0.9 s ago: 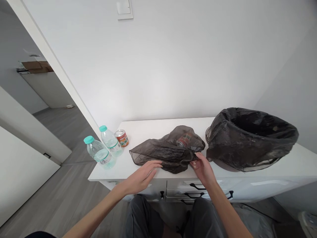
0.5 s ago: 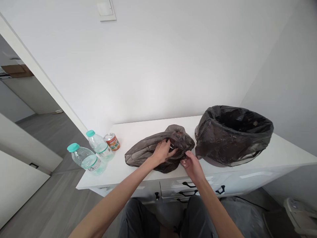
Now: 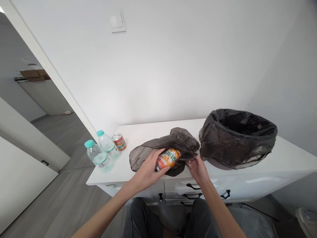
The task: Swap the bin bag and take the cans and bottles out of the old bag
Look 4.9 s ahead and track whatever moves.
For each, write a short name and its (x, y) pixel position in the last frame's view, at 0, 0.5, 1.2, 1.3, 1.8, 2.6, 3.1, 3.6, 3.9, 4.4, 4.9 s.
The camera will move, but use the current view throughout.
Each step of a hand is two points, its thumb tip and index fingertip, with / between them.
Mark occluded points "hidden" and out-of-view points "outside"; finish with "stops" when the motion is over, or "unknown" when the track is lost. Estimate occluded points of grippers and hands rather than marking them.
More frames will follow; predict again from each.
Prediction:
loose dark translucent bin bag: (166, 147) (163, 156) (161, 163) (162, 165) (165, 175) (172, 170) (174, 170) (169, 164) (168, 162) (167, 164) (164, 161)
orange soda can: (168, 159) (115, 154) (121, 150) (122, 150) (125, 148) stops
left hand: (166, 165)/(164, 148) (107, 164)/(113, 156) (131, 150)/(136, 143) (141, 150)/(144, 142) (146, 177)/(150, 168) (155, 152)/(158, 138) (147, 194)/(164, 178) (149, 156)/(152, 148) (175, 170)/(176, 157) (170, 184)/(177, 175) (160, 184)/(160, 168)
right hand: (191, 153)/(193, 157) (188, 153)/(187, 154) (179, 180)/(182, 181) (182, 166)/(184, 166) (185, 151)/(183, 144) (199, 154)/(201, 154) (206, 193)/(205, 166) (197, 168)/(196, 168) (194, 166)/(195, 162) (181, 177)/(179, 166) (165, 148)/(170, 143)

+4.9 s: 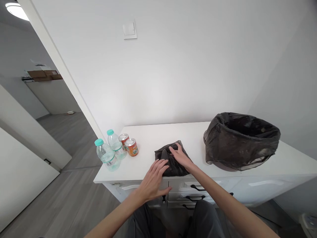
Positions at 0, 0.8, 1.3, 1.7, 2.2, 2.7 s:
loose dark translucent bin bag: (171, 160) (176, 161) (174, 159) (174, 159) (187, 136) (195, 132)
left hand: (168, 182)/(168, 166) (176, 163)/(179, 154) (172, 168)/(175, 157) (157, 160)/(159, 152) (156, 160)/(157, 154) (158, 161)/(158, 154)
right hand: (171, 148)/(176, 143) (179, 156)/(177, 156) (175, 160)/(173, 152) (164, 172)/(166, 159) (175, 143)/(180, 137) (187, 139)/(190, 135)

